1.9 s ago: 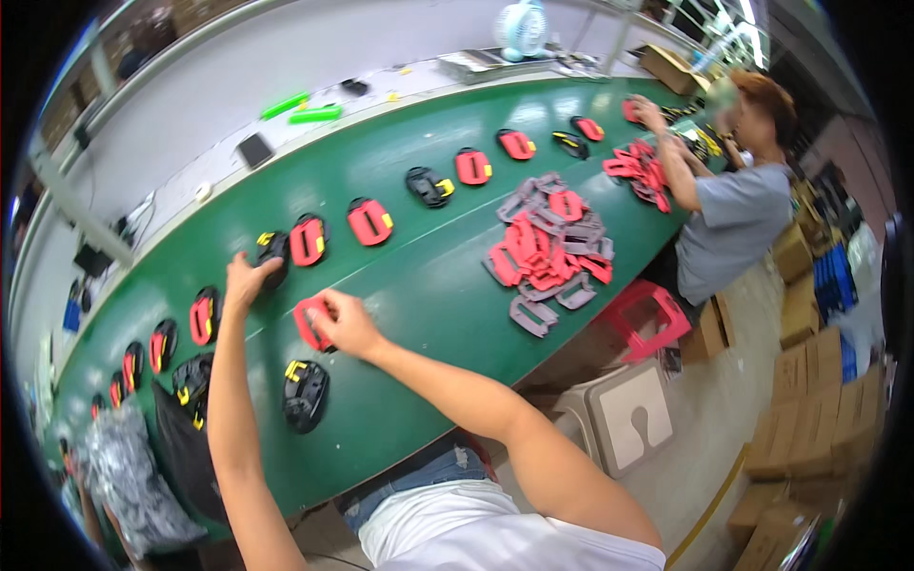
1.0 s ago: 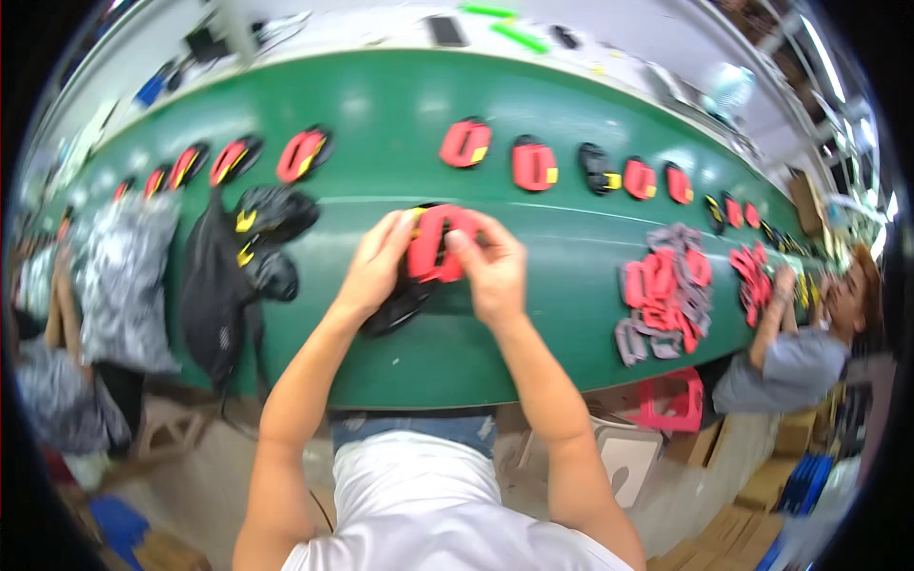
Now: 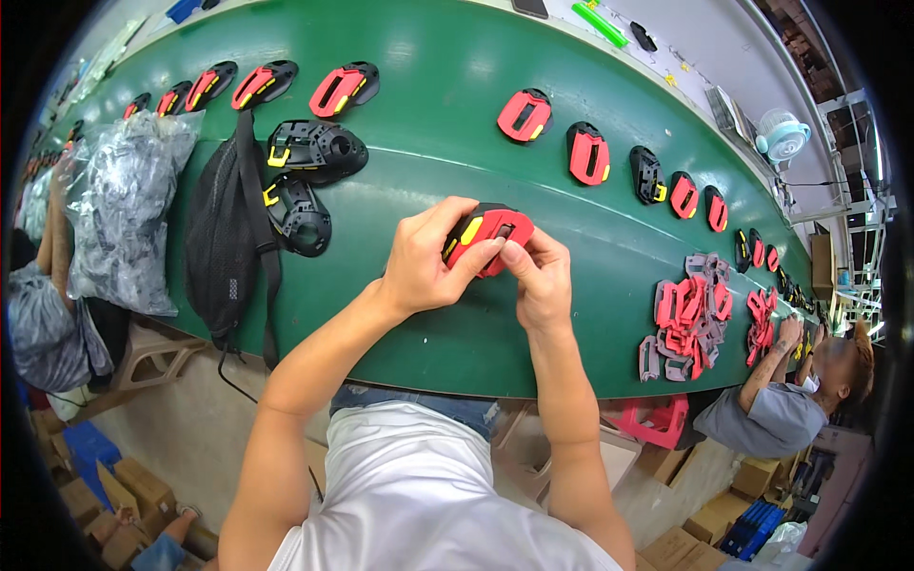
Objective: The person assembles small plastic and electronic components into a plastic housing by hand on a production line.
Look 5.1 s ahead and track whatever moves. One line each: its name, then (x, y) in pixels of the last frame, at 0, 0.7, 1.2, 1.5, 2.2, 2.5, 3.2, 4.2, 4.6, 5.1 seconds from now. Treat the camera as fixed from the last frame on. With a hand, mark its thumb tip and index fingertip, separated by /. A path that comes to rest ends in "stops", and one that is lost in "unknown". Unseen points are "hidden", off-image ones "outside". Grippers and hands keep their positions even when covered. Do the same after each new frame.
black plastic housing with yellow latch: (476, 233) (485, 238) (479, 254) (489, 223) (478, 227) (480, 229) (468, 233) (483, 218) (487, 221) (504, 236)
red slotted plastic cover: (493, 238) (503, 242) (489, 223) (440, 255) hidden hidden hidden hidden hidden (492, 236)
left hand: (505, 240)/(486, 209) (511, 248)/(500, 220) (495, 212)/(477, 212) (399, 155)/(474, 152) (458, 172)/(462, 187) (455, 171)/(464, 185) (448, 169)/(463, 191) (440, 175)/(462, 182) (442, 178)/(454, 188) (467, 215)/(462, 212)
right hand: (507, 244)/(498, 227) (531, 233)/(510, 227) (501, 240)/(495, 220) (506, 265)/(493, 247) (493, 241)/(491, 223) (491, 239)/(493, 222) (484, 249)/(490, 228) (491, 253)/(490, 215) (495, 251)/(489, 219) (492, 248)/(490, 238)

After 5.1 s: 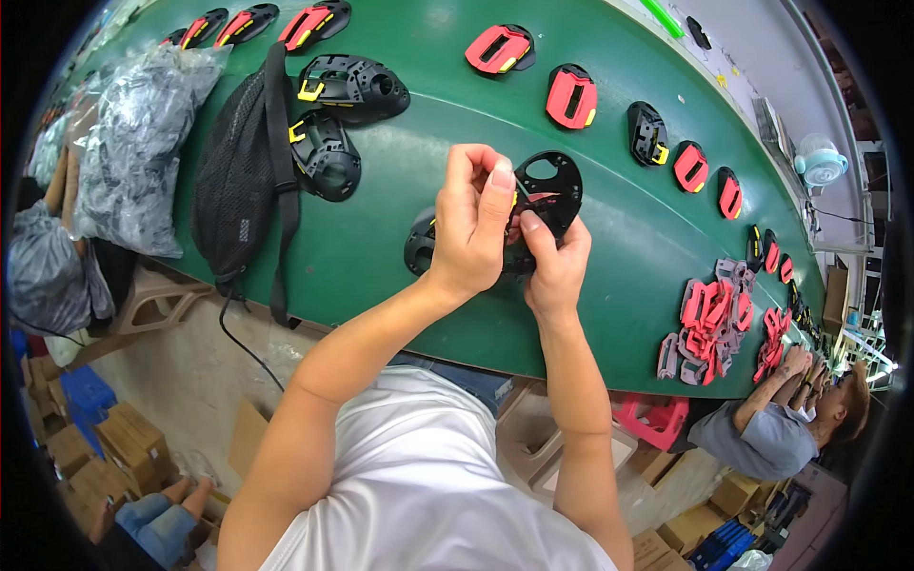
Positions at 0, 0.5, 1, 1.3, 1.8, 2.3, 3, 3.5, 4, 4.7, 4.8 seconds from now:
black plastic housing with yellow latch: (540, 204) (533, 202) (407, 103) outside (343, 23) stops
red slotted plastic cover: (536, 197) (530, 190) (443, 105) (398, 69) (330, 23) stops
black plastic housing with yellow latch: (421, 243) (421, 243) (439, 250) (443, 257) (486, 229) (506, 193) (553, 174) (520, 190) (486, 183) (471, 169) (453, 170)
bunch of red and grey plastic covers: (697, 325) (697, 325) (697, 325) (697, 325) (697, 325) (697, 325) (697, 325) (697, 325) (697, 325) (669, 288) (656, 282)
left hand: (509, 172)/(502, 169) (506, 170)/(497, 164) (471, 31)/(434, 33) outside (545, 44)/(527, 23) (541, 177)/(527, 131) (520, 165)/(524, 161) (532, 182)/(532, 178) (491, 150)/(476, 143) (479, 150)/(476, 129) (526, 209)/(537, 181)
right hand: (527, 214)/(526, 203) (521, 206)/(522, 194) (494, 200)/(505, 163) (479, 219)/(496, 171) (494, 197)/(512, 159) (553, 184)/(567, 142) (580, 193)/(590, 161) (552, 201)/(549, 166) (593, 236)/(605, 213) (652, 289)/(699, 286) (635, 281)/(682, 273)

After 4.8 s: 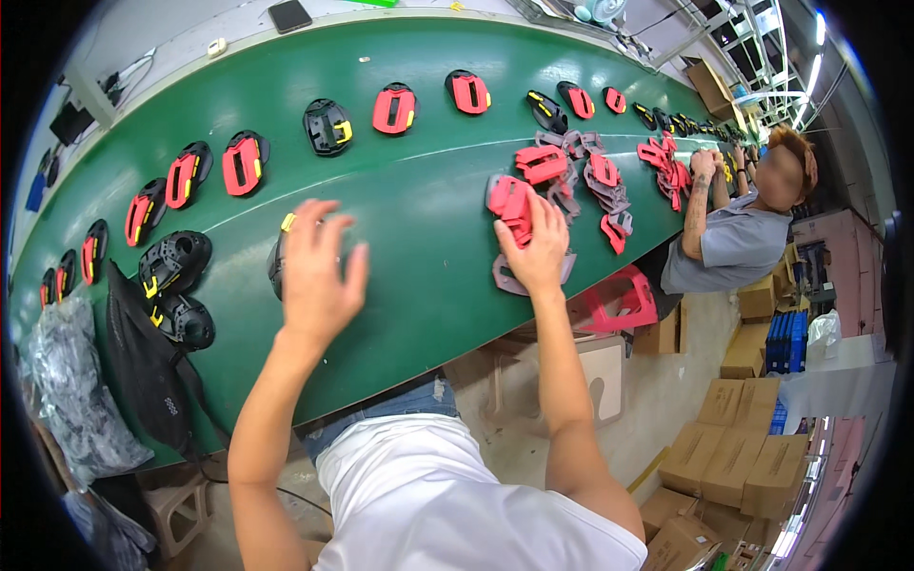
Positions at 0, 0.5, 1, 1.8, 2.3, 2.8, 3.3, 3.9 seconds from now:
red slotted plastic cover: hidden hidden hidden hidden hidden (339, 246) (334, 236) (358, 253)
bunch of red and grey plastic covers: (516, 214) (427, 244) (429, 239) (381, 268) (364, 277) (357, 294) (364, 318) (364, 318)
bunch of grey and red plastic covers: (567, 166) (567, 166) (563, 181) (492, 224) (476, 229) (491, 233) stops
left hand: (358, 248)/(348, 221) (423, 229)/(409, 195) (473, 298)/(460, 223) (420, 306)/(404, 253) (393, 313)/(373, 277) (340, 278)/(332, 274) (307, 200)/(326, 207) (335, 224)/(347, 231)
right hand: (501, 226)/(535, 189) (443, 244)/(454, 217) (540, 163)/(560, 141) (428, 213)/(459, 182) (460, 264)/(464, 237) (374, 242)/(342, 218) (346, 225)/(315, 193) (359, 226)/(358, 245)

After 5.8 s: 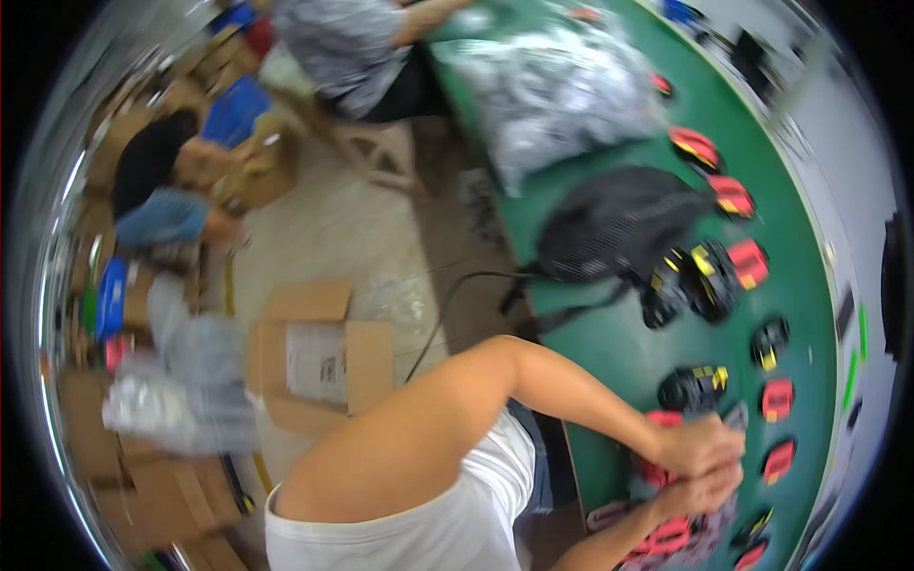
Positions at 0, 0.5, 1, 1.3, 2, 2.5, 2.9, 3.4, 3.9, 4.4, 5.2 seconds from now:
black plastic housing with yellow latch: (770, 343) (770, 343) (770, 343) (770, 343) (764, 289) (739, 354) (717, 397) (728, 397) (714, 396) (709, 403) (725, 402)
red slotted plastic cover: hidden hidden hidden (701, 453) (744, 423) (706, 409) (732, 438) (736, 435) (733, 418) (722, 428) hidden
left hand: (736, 454)/(721, 447) (743, 446)/(730, 436) (736, 457)/(725, 444) (726, 442)/(727, 436) (762, 310)/(767, 268) (762, 331)/(753, 340) (746, 400)/(755, 373) (745, 397)/(747, 390) (734, 425)/(737, 407) (734, 429)/(728, 416) (762, 371)/(761, 375)
right hand: (732, 461)/(728, 451) (754, 432)/(739, 421) (748, 453)/(741, 435) (736, 443)/(718, 446) (753, 440)/(760, 430) (715, 428)/(728, 417) (746, 455)/(758, 440) (750, 457)/(759, 444) (740, 430)/(744, 415) (727, 436)/(726, 428) (701, 439)/(710, 424)

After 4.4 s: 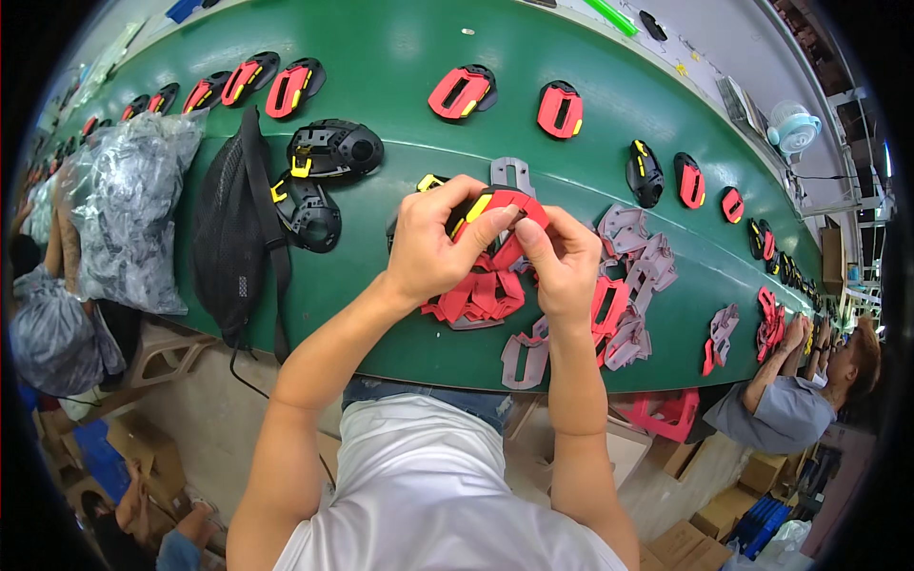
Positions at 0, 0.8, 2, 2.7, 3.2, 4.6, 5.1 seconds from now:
black plastic housing with yellow latch: (481, 214) (489, 197) (476, 210) (474, 209) (452, 182) (462, 209) (465, 208)
left hand: (514, 214)/(499, 208) (451, 149)/(481, 141) (457, 149)/(464, 161) (445, 140)/(485, 159) (441, 103)/(453, 124) (451, 135)/(436, 146) (443, 136)/(437, 144)
right hand: (521, 224)/(518, 214) (509, 250)/(488, 238) (503, 236)/(501, 200) (495, 229)/(502, 214) (549, 204)/(535, 193) (518, 184)/(495, 170) (516, 191)/(484, 175)

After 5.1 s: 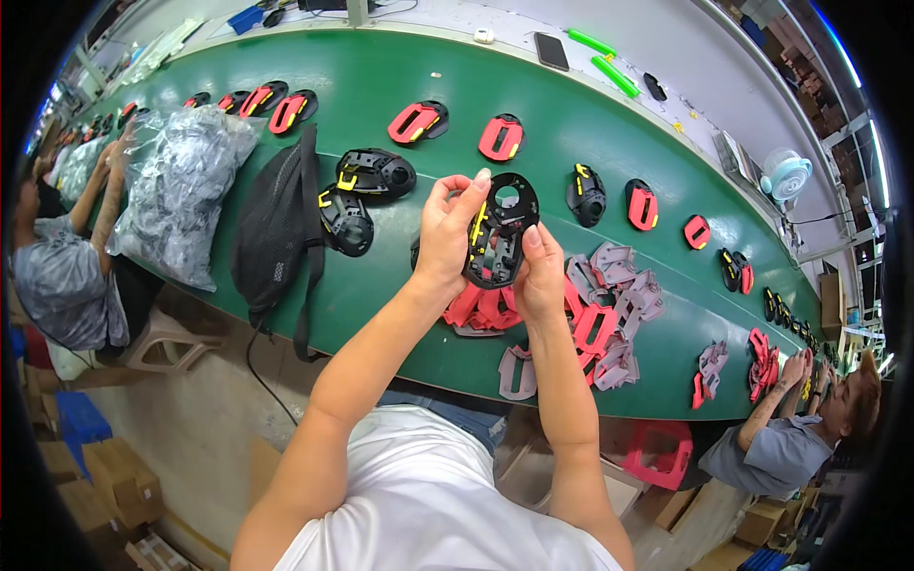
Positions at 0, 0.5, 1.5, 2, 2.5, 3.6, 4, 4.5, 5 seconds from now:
black plastic housing with yellow latch: (498, 230) (439, 101) (396, 110) stops
red slotted plastic cover: hidden (551, 232) (496, 222) (510, 261) (516, 273) stops
left hand: (484, 176)/(476, 183) (456, 87)/(423, 77) (503, 203)/(503, 208) (515, 228)/(506, 243) (521, 228)/(512, 258) (520, 242)/(509, 257) (518, 235)/(515, 243) (516, 236)/(510, 245) (516, 240)/(506, 248)
right hand: (536, 228)/(510, 214) (533, 236)/(543, 223) (534, 231)/(532, 215) (522, 238)/(520, 247) (534, 245)/(524, 259) (532, 253)/(522, 266) stops

